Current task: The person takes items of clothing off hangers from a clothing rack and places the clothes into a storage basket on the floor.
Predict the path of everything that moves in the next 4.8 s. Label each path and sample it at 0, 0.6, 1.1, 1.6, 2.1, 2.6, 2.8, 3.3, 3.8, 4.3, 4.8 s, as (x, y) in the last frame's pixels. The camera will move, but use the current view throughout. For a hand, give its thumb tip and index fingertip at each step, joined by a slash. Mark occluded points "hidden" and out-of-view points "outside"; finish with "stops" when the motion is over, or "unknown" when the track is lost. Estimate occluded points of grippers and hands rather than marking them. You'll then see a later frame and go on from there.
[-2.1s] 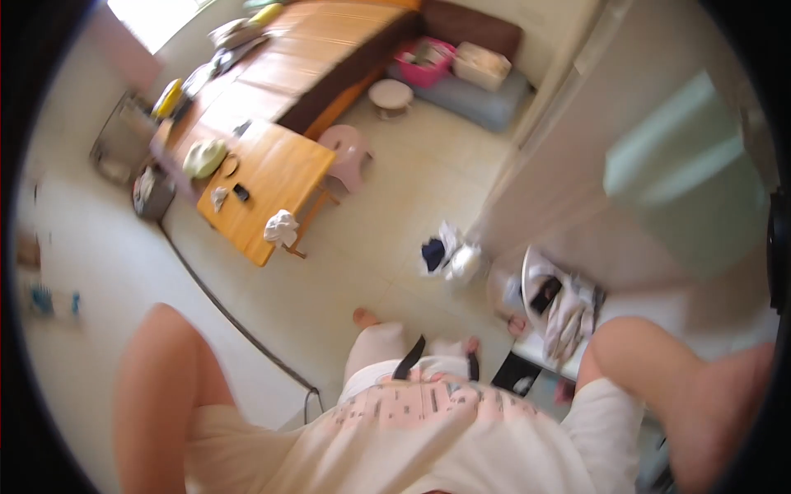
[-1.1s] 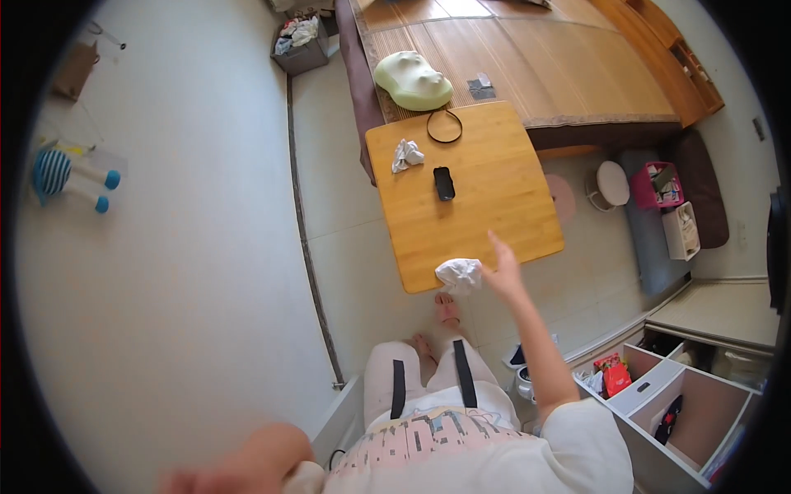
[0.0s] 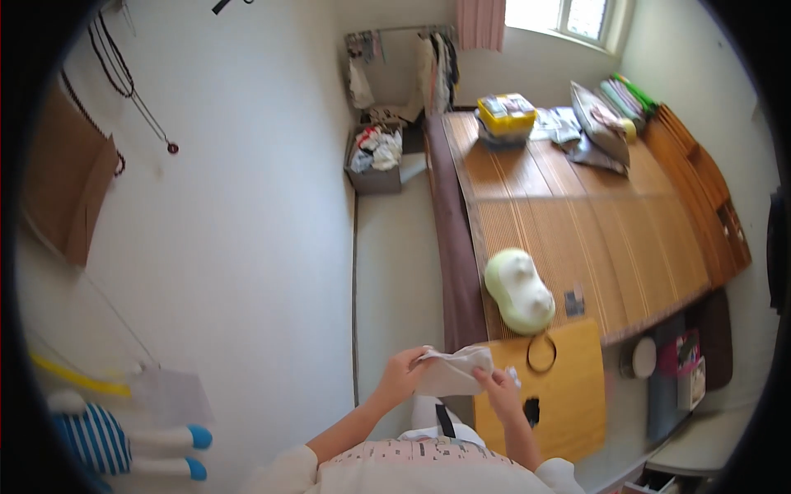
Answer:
crumpled white cloth: (454, 369) (404, 148) (435, 80) (452, 55) (458, 52) (501, 67) (515, 40) hidden hidden hidden hidden
left hand: (432, 358)/(435, 353) (391, 168)/(390, 164) (428, 87)/(428, 83) (441, 59)/(442, 58) (452, 49)/(455, 49) (484, 52)/(486, 51) (499, 47)/(500, 46) (453, 44)/(451, 44) (419, 49)/(417, 46) (431, 47)/(430, 48) (420, 46)/(414, 44)
right hand: (474, 370)/(469, 370) (414, 150)/(411, 146) (432, 88)/(435, 85) (450, 60)/(454, 59) (460, 61)/(465, 61) (504, 70)/(509, 72) (515, 41)/(519, 42) (509, 29)/(511, 28) (436, 43)/(434, 41) (424, 42)/(428, 41) (437, 43)/(438, 42)

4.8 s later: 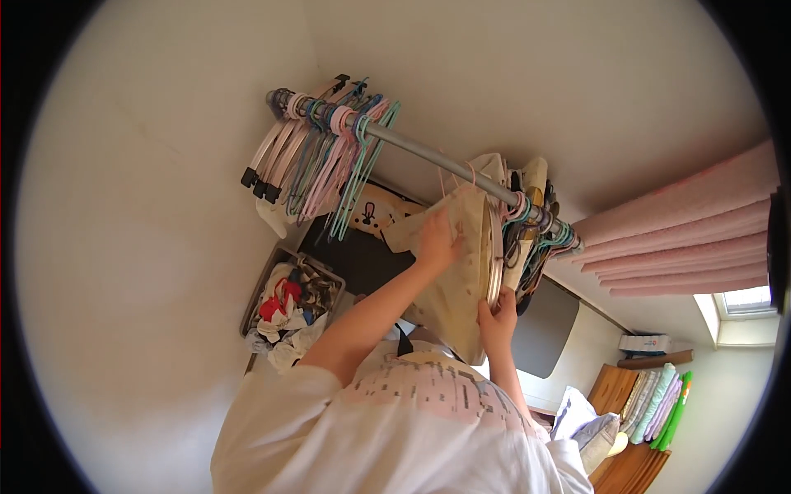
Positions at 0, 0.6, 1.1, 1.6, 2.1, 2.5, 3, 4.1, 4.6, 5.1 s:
thin pink hanger: (445, 198) (365, 160) (375, 170) hidden hidden hidden hidden hidden hidden hidden
cream garment: (455, 272) (438, 278) (464, 309) (450, 312) (346, 336) (311, 305) (336, 338) (257, 300) (271, 301) (271, 301)
pink clip hanger with black ends: (494, 253) (473, 258) (485, 293) (589, 285) (446, 271) (409, 182) stops
left hand: (459, 233)/(452, 213) (367, 191)/(367, 190) (426, 247)/(433, 213) (379, 264)/(394, 263) (298, 321)/(307, 323) (283, 307)/(289, 310) (321, 362)/(331, 363) (236, 303)/(245, 298) (302, 305)/(307, 303) (445, 253)/(450, 248)
right hand: (483, 300)/(492, 290) (486, 317)/(494, 306) (519, 352)/(522, 337) (563, 325)/(555, 321) (449, 271)/(451, 278) (413, 159)/(409, 167) (340, 338)/(320, 315) (297, 296)/(291, 270) (454, 264)/(456, 255) (481, 234)/(500, 219)

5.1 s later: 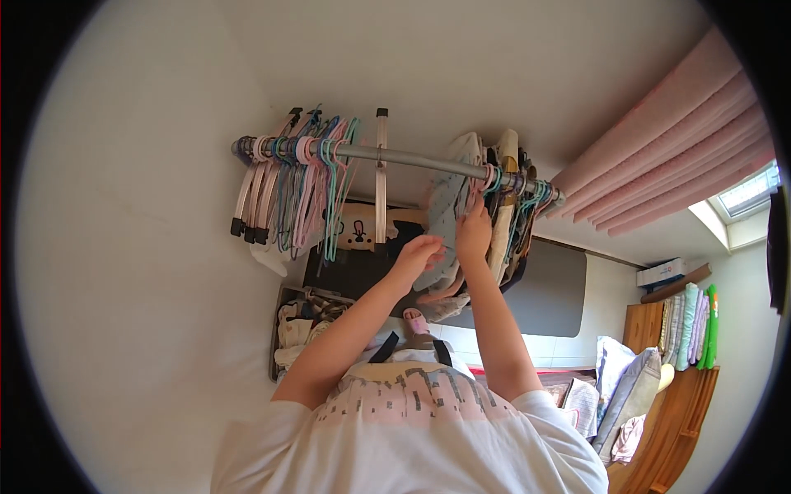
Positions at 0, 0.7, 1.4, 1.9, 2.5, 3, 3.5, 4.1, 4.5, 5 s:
pink clip hanger with black ends: (381, 183) (381, 183) (336, 176) (338, 195) stops
light blue patterned shirt: (447, 216) (447, 216) (433, 256) (453, 298) (429, 291) (397, 296) (317, 337) (275, 344) (294, 329) (294, 327)
thin pink hanger: (475, 191) (474, 194) (467, 226) (490, 273) (510, 274) (524, 232) (398, 204) (379, 199) stops
left hand: (434, 243)/(438, 238) (416, 258)/(390, 232) (347, 212)/(329, 202) (424, 264)/(424, 240) (366, 253)/(377, 258) (397, 304)/(399, 302) (270, 323)/(281, 333) (223, 336)/(231, 338) (313, 337)/(305, 329) (433, 279)/(436, 266)
right hand: (463, 215)/(475, 196) (470, 217)/(474, 204) (477, 258)/(475, 248) (507, 287)/(503, 279) (529, 282)/(519, 284) (547, 244)/(537, 238) (400, 181)/(392, 187) (394, 223)/(397, 208) (459, 249)/(467, 227) (465, 227)/(474, 218)

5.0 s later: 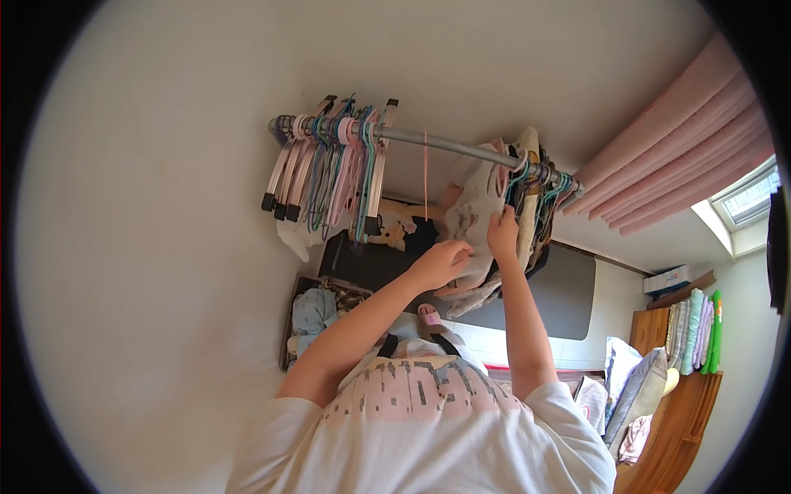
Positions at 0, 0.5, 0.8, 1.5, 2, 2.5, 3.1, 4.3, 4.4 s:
white printed T-shirt: (476, 216) (502, 286) (506, 318) (466, 297) (449, 323) (370, 323) (326, 321) (297, 313) (297, 313)
pale pink plastic hanger: (503, 185) (531, 252) (541, 284) (521, 318) (589, 291) (456, 211) (395, 204) (438, 172) (434, 171)
left hand: (465, 259)/(468, 248) (494, 233)/(482, 187) (488, 254)/(484, 238) (437, 249)/(450, 247) (434, 310)/(440, 311) (345, 331)/(357, 324) (267, 350)/(267, 331) (439, 222)/(427, 192) (438, 203)/(419, 170)
right hand: (495, 215)/(502, 207) (549, 312)/(551, 301) (563, 342)/(566, 325) (536, 313)/(523, 305) (620, 274)/(607, 240) (453, 183)/(452, 181) (331, 321)/(312, 283) (487, 205)/(493, 205) (490, 203)/(495, 203)

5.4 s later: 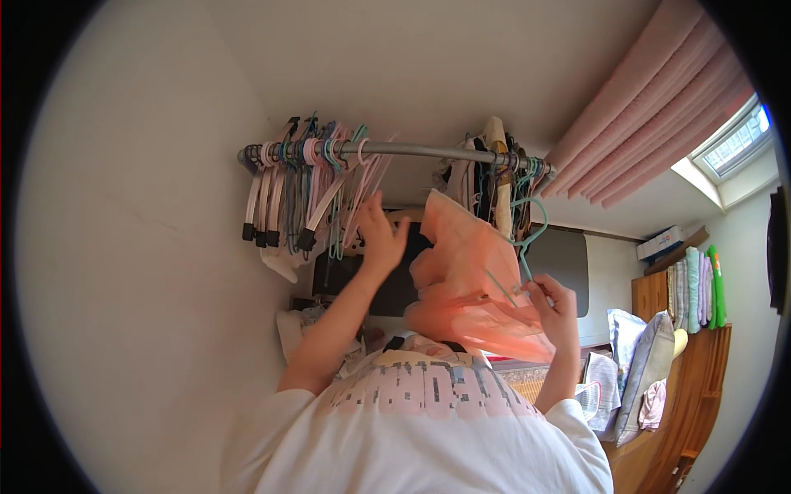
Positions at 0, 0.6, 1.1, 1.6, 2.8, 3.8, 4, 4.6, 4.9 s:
peach tulle dress: (476, 282) (477, 302) (452, 298) (434, 305) (268, 369) (309, 364) (318, 355) (305, 351) (305, 346)
teal hanger: (522, 257) (511, 278) (512, 279) (602, 219) (397, 202) stops
blue wire hanger: hidden hidden hidden hidden hidden hidden hidden (478, 199) (481, 181)
left hand: (404, 218)/(380, 191) (417, 241)/(432, 222) (406, 247)/(422, 234) (418, 299)/(419, 285) (318, 365)/(306, 352) (327, 351)/(315, 346) (303, 369)/(308, 368) (316, 334)/(303, 319) (388, 309)/(388, 292)
right hand: (531, 287)/(527, 285) (554, 308)/(549, 302) (543, 281)/(540, 280) (636, 260)/(633, 230) (311, 351)/(294, 322) (480, 355)/(475, 353) (480, 352)/(475, 349) (480, 235)/(487, 221) (470, 202)/(480, 189)

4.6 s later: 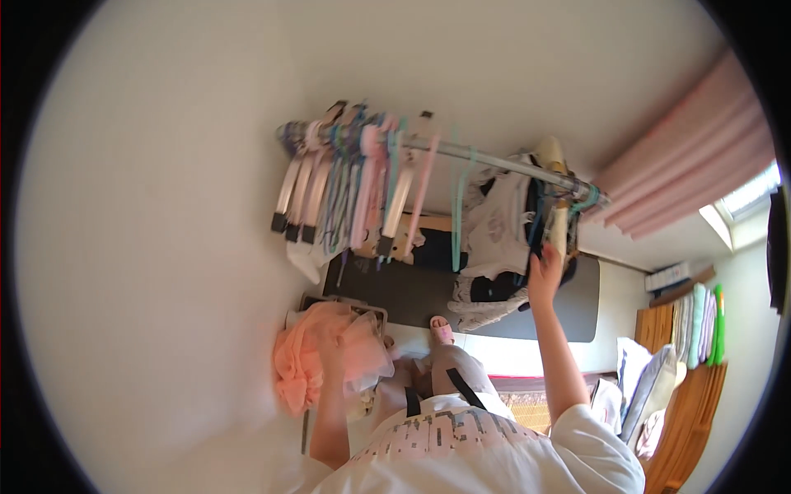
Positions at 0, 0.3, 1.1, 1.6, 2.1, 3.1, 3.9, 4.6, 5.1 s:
peach tulle dress: (328, 356) (358, 363) stops
white sleeveless top: (497, 228) (497, 228) (523, 346) (532, 345) (521, 335) (511, 329) (506, 321) (398, 302) (291, 358)
blue wire hanger: (536, 222) (539, 204) (580, 325) (594, 338) (593, 320) (577, 321) (622, 308) (508, 239) (489, 230)
left hand: (337, 337)/(326, 319) (435, 324)/(439, 307) (523, 272)/(531, 258) (503, 271)/(510, 278) (498, 252)/(505, 271) (502, 272)/(505, 265) (490, 292)/(486, 289) (391, 324)/(397, 308) (236, 382)/(238, 377)
right hand: (533, 259)/(541, 246) (525, 224)/(536, 212) (595, 369)/(584, 368) (622, 374)/(610, 380) (628, 366)/(615, 374) (601, 351)/(599, 338) (644, 344)/(632, 341) (515, 198)/(506, 199) (483, 239)/(499, 219)

